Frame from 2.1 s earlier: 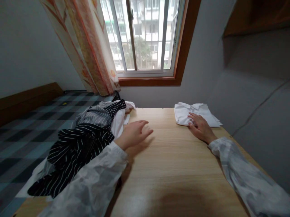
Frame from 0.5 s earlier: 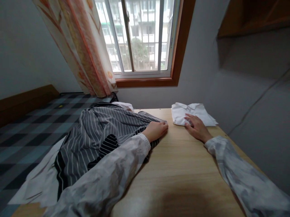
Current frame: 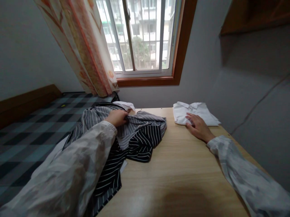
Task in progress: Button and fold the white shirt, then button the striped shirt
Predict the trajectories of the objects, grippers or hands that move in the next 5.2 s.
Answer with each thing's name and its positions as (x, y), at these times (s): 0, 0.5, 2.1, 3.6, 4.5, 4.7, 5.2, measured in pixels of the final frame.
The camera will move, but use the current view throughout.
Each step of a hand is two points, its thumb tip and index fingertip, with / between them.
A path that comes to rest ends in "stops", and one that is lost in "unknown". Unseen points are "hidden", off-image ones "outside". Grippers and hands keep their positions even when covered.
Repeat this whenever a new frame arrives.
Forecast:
black and white striped shirt: (123, 136) (116, 122) (138, 139) (155, 139) (157, 142) stops
left hand: (129, 122)/(128, 117) (149, 118)/(151, 118) unknown
right hand: (187, 124)/(185, 117) (165, 140)/(157, 132) (175, 114)/(177, 111) (178, 105)/(178, 103) (160, 116)/(161, 114) (161, 114)/(158, 115) (157, 120)/(155, 117)

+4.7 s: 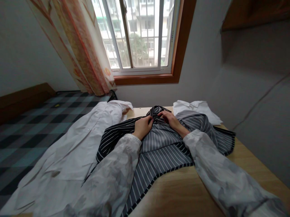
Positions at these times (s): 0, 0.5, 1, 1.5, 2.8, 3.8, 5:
left hand: (153, 120)/(153, 120) (153, 117)/(153, 118) (153, 120)/(153, 115) (155, 119)/(153, 117) (156, 118)/(152, 117) (156, 120)/(153, 116) (153, 116)/(148, 113)
right hand: (161, 114)/(159, 115) (158, 121)/(155, 117) (157, 119)/(157, 117) (156, 119)/(156, 118) (156, 120)/(156, 118) (156, 119)/(156, 119) (155, 121)/(154, 115)

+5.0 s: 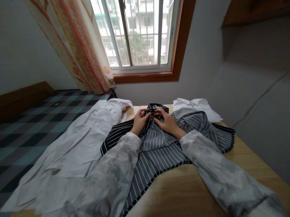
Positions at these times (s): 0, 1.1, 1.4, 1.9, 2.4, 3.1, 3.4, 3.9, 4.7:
left hand: (152, 113)/(148, 110) (154, 114)/(146, 121) (154, 114)/(150, 121) (155, 116)/(150, 122) (152, 113)/(147, 120) (155, 115)/(149, 121) (155, 115)/(150, 121) (156, 117)/(151, 122) (156, 119)/(153, 122)
right hand: (154, 119)/(154, 113) (158, 117)/(159, 116) (157, 119)/(158, 120) (157, 121)/(160, 121) (159, 115)/(159, 116) (155, 115)/(156, 112) (156, 117)/(156, 114) (155, 117)/(156, 117) (157, 118)/(157, 118)

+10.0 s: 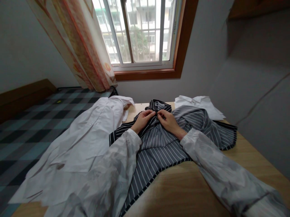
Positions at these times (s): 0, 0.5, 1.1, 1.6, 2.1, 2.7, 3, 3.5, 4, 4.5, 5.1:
black and white striped shirt: (161, 139) (160, 137) (159, 137) (159, 137) (156, 126) (158, 127) stops
left hand: (157, 113)/(156, 115) (150, 107)/(150, 109) (148, 125)/(141, 123) (153, 124)/(147, 125) (151, 109)/(149, 111) (152, 111)/(152, 112) (153, 111)/(152, 112) (154, 112)/(154, 113) stops
right hand: (158, 115)/(157, 117) (162, 116)/(162, 114) (165, 111)/(167, 115) (158, 126)/(165, 129) (158, 109)/(158, 111) (156, 113)/(159, 114) (155, 113)/(157, 113) (155, 111)/(156, 112) (156, 112)/(157, 108) (158, 111)/(156, 111) (157, 116)/(159, 114)

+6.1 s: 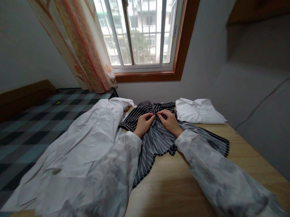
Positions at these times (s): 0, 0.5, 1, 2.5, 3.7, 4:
black and white striped shirt: (159, 131) (159, 131) (159, 131) (159, 131) (156, 125) (156, 124)
left hand: (156, 116)/(156, 117) (157, 116)/(156, 117) (156, 115)/(156, 117) (157, 115)/(155, 116) (146, 119)/(145, 120) (149, 116)/(146, 113)
right hand: (158, 115)/(156, 116) (157, 118)/(156, 116) (157, 116)/(156, 116) (157, 116)/(157, 119) (162, 119)/(159, 115) (164, 118)/(162, 112)

